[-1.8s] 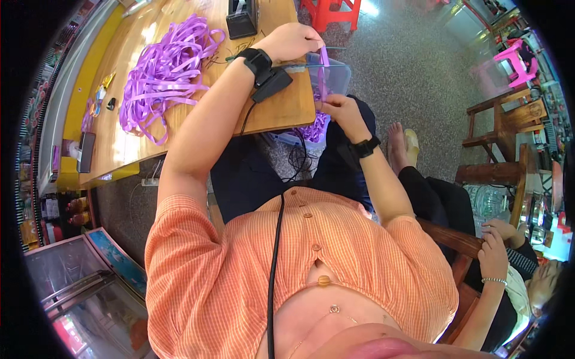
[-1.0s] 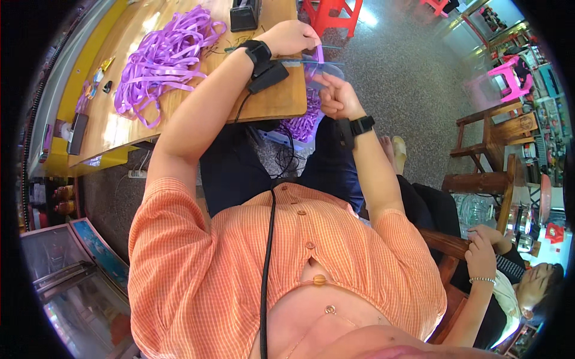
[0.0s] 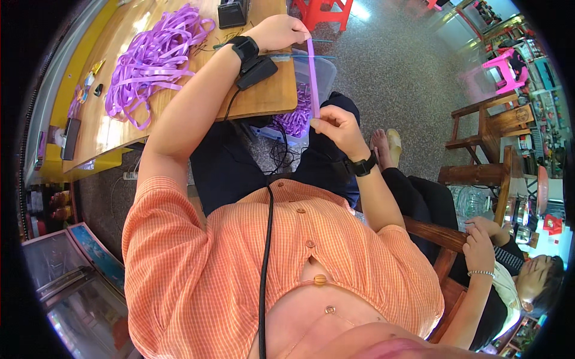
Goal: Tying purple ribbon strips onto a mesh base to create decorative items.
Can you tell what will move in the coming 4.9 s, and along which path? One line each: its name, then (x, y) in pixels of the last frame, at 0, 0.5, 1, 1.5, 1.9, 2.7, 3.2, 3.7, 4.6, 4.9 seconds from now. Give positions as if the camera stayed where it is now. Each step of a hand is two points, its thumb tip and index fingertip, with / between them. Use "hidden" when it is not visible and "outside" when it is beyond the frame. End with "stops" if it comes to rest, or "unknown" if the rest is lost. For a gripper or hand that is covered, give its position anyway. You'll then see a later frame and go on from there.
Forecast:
purple ribbon strip: (313, 77) (312, 76) (317, 32) (312, 35) (311, 39) (311, 51) (310, 50) (310, 49) hidden hidden
left hand: (306, 37)/(305, 37) (307, 37)/(305, 36) (306, 38)/(306, 36) (304, 37)/(302, 37) (305, 36)/(302, 36) (310, 37)/(305, 38) (307, 36)/(305, 37) (307, 33)/(303, 32) (316, 60)/(309, 72) (317, 61)/(309, 78)
right hand: (313, 124)/(312, 120) (317, 121)/(313, 118) (330, 29)/(324, 12) (310, 18)/(309, 14) (308, 26)/(306, 21) (311, 65)/(304, 63) (312, 63)/(301, 67) (309, 64)/(306, 67) outside outside/(245, 1)

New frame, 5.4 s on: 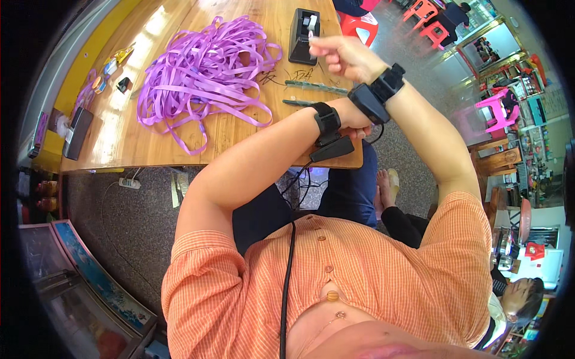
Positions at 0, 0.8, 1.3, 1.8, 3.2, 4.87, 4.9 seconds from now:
piece of clear tape: (311, 35) (376, 100) hidden hidden hidden hidden hidden
left hand: (374, 121)/(368, 133) (375, 121)/(364, 128) (376, 121)/(369, 127) (375, 121)/(365, 129) (373, 119)/(363, 129) (248, 64)/(242, 61) (251, 66)/(243, 64)
right hand: (314, 39)/(315, 47) (380, 102)/(380, 104) (373, 106)/(378, 105) (377, 105)/(372, 103) (365, 107)/(348, 105) (348, 120)/(349, 119) (348, 121)/(349, 119)

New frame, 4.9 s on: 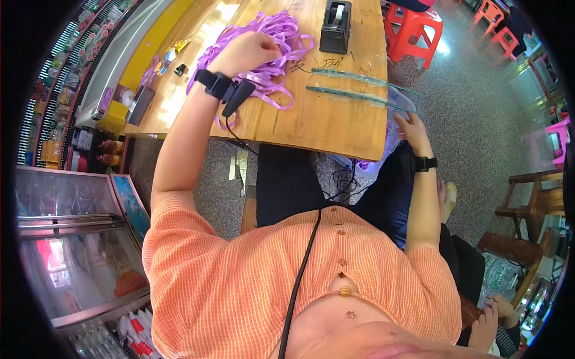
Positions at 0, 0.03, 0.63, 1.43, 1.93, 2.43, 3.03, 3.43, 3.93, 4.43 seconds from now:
purple ribbon strip: hidden hidden (279, 24) (441, 63) (420, 100) (399, 97) (390, 123) (384, 144) (386, 147) (383, 150)
left hand: (278, 54)/(275, 52) (282, 56)/(277, 54) outside (381, 67)/(378, 57) (405, 131)/(405, 127) (399, 93)/(407, 87) (400, 92)/(407, 86) (394, 154)/(402, 145) (372, 186)/(376, 176) (372, 192)/(369, 193)
right hand: (396, 116)/(400, 116) (395, 117)/(399, 116) (378, 82)/(378, 58) (498, 88)/(499, 74) (428, 96)/(424, 86) (397, 98)/(394, 91) (364, 169)/(363, 165) (366, 192)/(361, 196) (365, 204)/(358, 208) (393, 185)/(387, 184)

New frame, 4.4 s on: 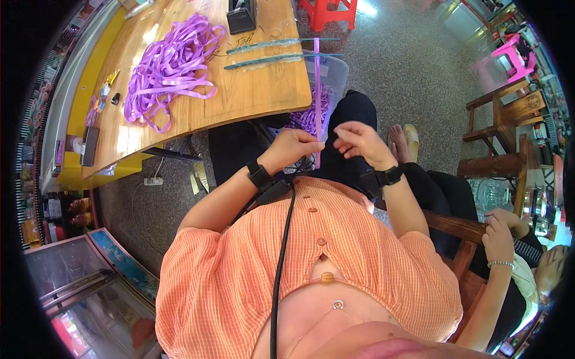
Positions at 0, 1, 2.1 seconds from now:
left hand: (321, 146)/(319, 148) (326, 158)/(324, 163) (331, 157)/(328, 169)
right hand: (338, 131)/(334, 134) (318, 63)/(315, 68) (315, 67)/(310, 73)

